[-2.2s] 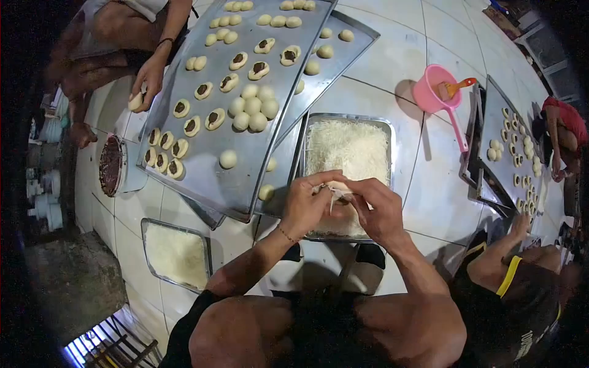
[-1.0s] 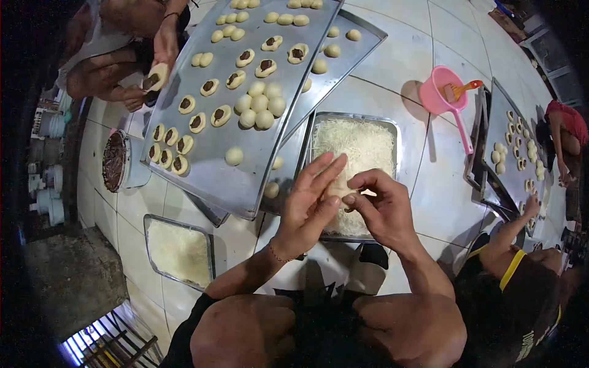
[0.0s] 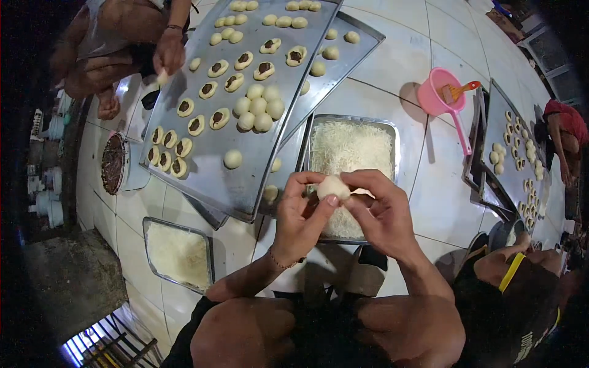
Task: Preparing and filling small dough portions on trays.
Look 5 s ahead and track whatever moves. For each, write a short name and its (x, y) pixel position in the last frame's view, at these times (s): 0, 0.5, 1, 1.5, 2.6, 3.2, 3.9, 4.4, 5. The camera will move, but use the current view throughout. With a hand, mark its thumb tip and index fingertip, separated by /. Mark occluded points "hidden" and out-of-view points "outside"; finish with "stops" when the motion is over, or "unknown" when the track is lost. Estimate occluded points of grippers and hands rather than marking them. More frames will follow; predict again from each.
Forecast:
filled dough ball: (332, 190) (332, 196) (206, 172) (221, 166) stops
chocolate-filled dough piece: (219, 119) (219, 119) (219, 119) (219, 119) (339, 189) (336, 187) (339, 190) (338, 200) (240, 190)
left hand: (331, 201)/(329, 178) (327, 200)/(338, 191) (217, 177)/(202, 160) (204, 147)/(203, 134) (338, 194)/(343, 174) (328, 191)/(332, 157) (339, 204)/(331, 161) (334, 197)/(343, 186) (247, 196)/(237, 176)
right hand: (350, 202)/(348, 190) (342, 203)/(341, 191) (348, 203)/(341, 187) (376, 197)/(374, 191) (366, 193)/(365, 171) (346, 204)/(344, 190) (347, 202)/(344, 190) (351, 203)/(348, 194) (330, 220)/(325, 207)

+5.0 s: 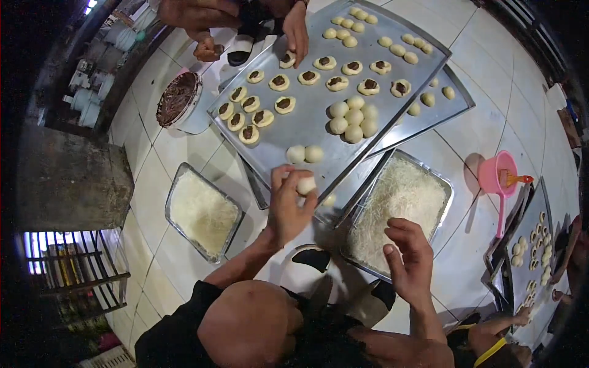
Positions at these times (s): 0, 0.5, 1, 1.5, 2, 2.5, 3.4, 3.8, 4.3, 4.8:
chocolate-filled dough piece: (306, 185) (302, 167) stops
chocolate-filled dough piece: (248, 134) (248, 134) (230, 125) (380, 207) (389, 217) (398, 224) (407, 229) (408, 230) (368, 245) (287, 166)
left hand: (307, 193)/(309, 172) (288, 167)/(268, 146) (240, 137)/(231, 126) (364, 196)/(377, 197) (385, 224)/(393, 212) (381, 231)/(391, 214) (393, 233)/(400, 202) (391, 234)/(401, 215) (367, 235)/(380, 237) (290, 173)/(277, 150)
right hand: (382, 248)/(383, 235) (413, 239)/(416, 233) (419, 240)/(429, 222) (422, 236)/(422, 230) (404, 236)/(412, 214) (398, 234)/(399, 226) (402, 236)/(405, 231) (408, 236)/(411, 233) (376, 255)/(378, 243) (406, 239)/(406, 226)

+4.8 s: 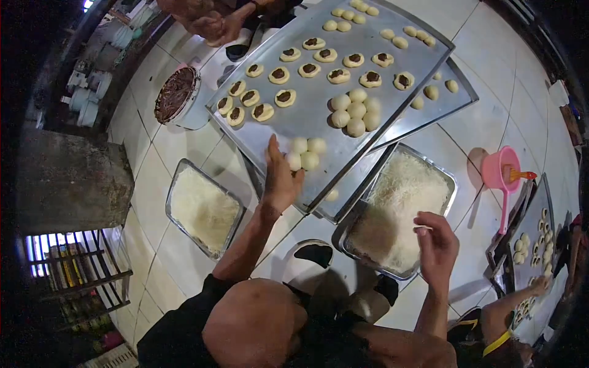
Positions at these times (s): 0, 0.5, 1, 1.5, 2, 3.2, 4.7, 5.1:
chocolate-filled dough piece: (262, 112) (264, 112) (379, 182) (403, 212) (403, 224) (406, 225) (313, 133) (313, 133)
chocolate-filled dough piece: (285, 98) (285, 98) (285, 98) (285, 98) (285, 98) (285, 98) (285, 98) (344, 120)
left hand: (296, 168)/(282, 144) (251, 120)/(249, 113) (351, 168)/(373, 169) (395, 217)/(398, 204) (388, 226)/(398, 209) (401, 230)/(408, 197) (275, 111)/(272, 104) (327, 117)/(341, 109)
right hand: (413, 237)/(413, 224) (415, 238)/(415, 232) (432, 237)/(433, 225) (406, 225)/(409, 213) (402, 237)/(407, 222) (410, 234)/(412, 227) (412, 241)/(414, 233) (417, 239)/(418, 231)

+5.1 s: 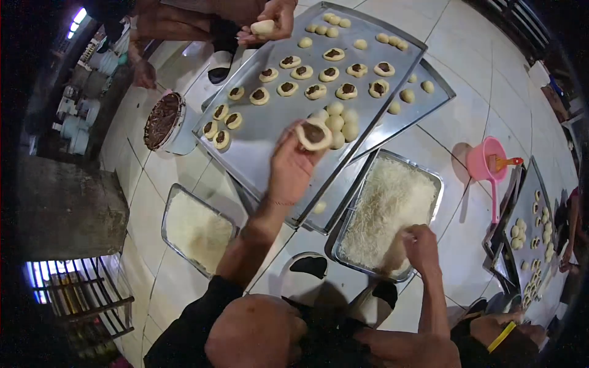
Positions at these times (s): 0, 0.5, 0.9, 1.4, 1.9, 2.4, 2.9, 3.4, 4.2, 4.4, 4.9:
chocolate-filled dough piece: (313, 134) (375, 214) (384, 220) (382, 217) (383, 224) (388, 227) (350, 251) (263, 171) stops
chocolate-filled dough piece: (233, 120) (233, 120) (233, 120) (233, 120) (233, 120) (233, 120) (233, 120) (233, 120) (233, 112) (308, 147) (380, 213)
left hand: (297, 134)/(310, 124) (368, 208)/(378, 204) (376, 223)/(384, 203) (369, 223)/(376, 193) (371, 216)/(370, 191) (376, 225)/(382, 209) (350, 238)/(364, 234) (265, 178)/(256, 162) (222, 119)/(225, 111) (288, 143)/(307, 137) (376, 221)/(380, 206)
right hand: (404, 239)/(404, 230) (394, 229)/(393, 220) (394, 230)/(401, 213) (389, 229)/(391, 220) (388, 235)/(389, 224) (395, 234)/(394, 230) (365, 257)/(362, 244) (379, 251)/(376, 239) (411, 229)/(417, 217) (407, 235)/(412, 227) (383, 231)/(383, 216)

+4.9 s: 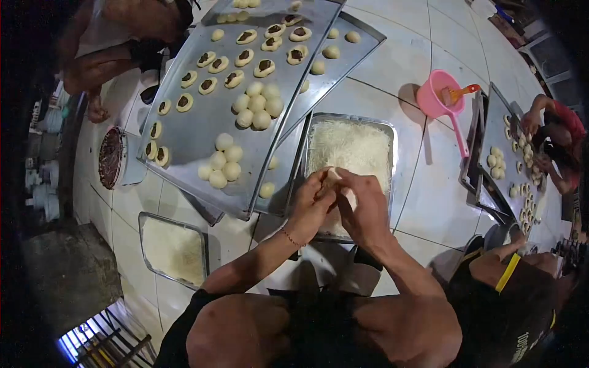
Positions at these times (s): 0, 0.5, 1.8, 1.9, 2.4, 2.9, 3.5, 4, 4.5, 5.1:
filled dough ball: (218, 160) (218, 160) (218, 160) (218, 160) (218, 160) (218, 160) (218, 160) (218, 160) (235, 161) (208, 144)
chocolate-filled dough piece: (232, 171) (232, 171) (232, 171) (232, 171) (232, 171) (232, 171) (232, 171) (232, 171) (249, 169) (221, 150)
chocolate-filled dough piece: (218, 178) (218, 178) (218, 178) (218, 178) (218, 178) (218, 178) (218, 178) (218, 178) (236, 180) (211, 160)
chocolate-filled dough piece: (225, 142) (225, 142) (225, 142) (225, 142) (225, 142) (225, 142) (225, 142) (225, 142) (236, 144) (210, 127)
chocolate-filled dough piece: (205, 172) (205, 172) (205, 172) (205, 172) (205, 172) (205, 172) (205, 172) (205, 172) (201, 163) (197, 153)
chocolate-filled dough piece: (333, 178) (339, 191) (342, 192) (350, 195) (335, 193) (304, 220) (214, 150) (211, 149) (226, 153) (199, 134)
round dough ball: (234, 154) (234, 154) (234, 154) (234, 154) (234, 154) (234, 154) (234, 154) (234, 154) (228, 144) (221, 134)
left hand: (332, 187)/(333, 170) (321, 193)/(337, 169) (335, 200)/(332, 170) (337, 205)/(337, 174) (331, 199)/(338, 181) (303, 211)/(317, 206) (216, 147)/(205, 125) (210, 152)/(204, 131) (225, 160)/(221, 149) (196, 127)/(204, 127)
right hand: (341, 195)/(335, 180) (344, 202)/(342, 189) (355, 201)/(356, 200) (361, 196)/(361, 194) (356, 195)/(351, 190) (325, 224)/(320, 213) (353, 205)/(346, 201) (342, 187)/(331, 179) (246, 176)/(231, 139) (219, 160)/(198, 125)

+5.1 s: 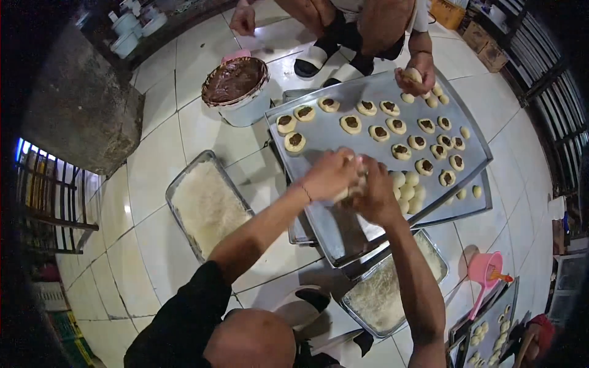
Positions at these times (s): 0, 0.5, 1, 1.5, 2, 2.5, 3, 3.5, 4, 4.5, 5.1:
filled dough ball: (350, 182) (340, 158) stops
chocolate-filled dough piece: (354, 196) (345, 174) stops
chocolate-filled dough piece: (340, 195) (329, 171) stops
chocolate-filled dough piece: (361, 170) (352, 149) stops
chocolate-filled dough piece: (335, 178) (325, 156) stops
chocolate-filled dough piece: (348, 166) (337, 144) stops
chocolate-filled dough piece: (294, 142) (294, 142) (290, 127) (448, 253) (398, 273) (401, 277) (417, 285) (418, 289) (424, 296) (427, 303) (433, 306)
round dough ball: (363, 183) (355, 163) stops
left hand: (356, 161)/(351, 161) (293, 159)/(287, 147) (288, 122)/(292, 115) (459, 234)/(459, 244) (399, 259)/(401, 269) (393, 253)/(401, 268) (406, 288)/(418, 275) (405, 290)/(424, 279) (416, 293)/(434, 271) (427, 301)/(440, 276) (429, 308)/(440, 285)
right hand: (346, 202)/(358, 161) (383, 258)/(380, 233) (409, 281)/(414, 271) (412, 285)/(413, 277) (422, 289)/(426, 283) (424, 302)/(424, 294) (413, 293)/(429, 273) (418, 305)/(425, 293) (426, 305)/(432, 297) (433, 309)/(439, 298) (435, 312)/(440, 305)

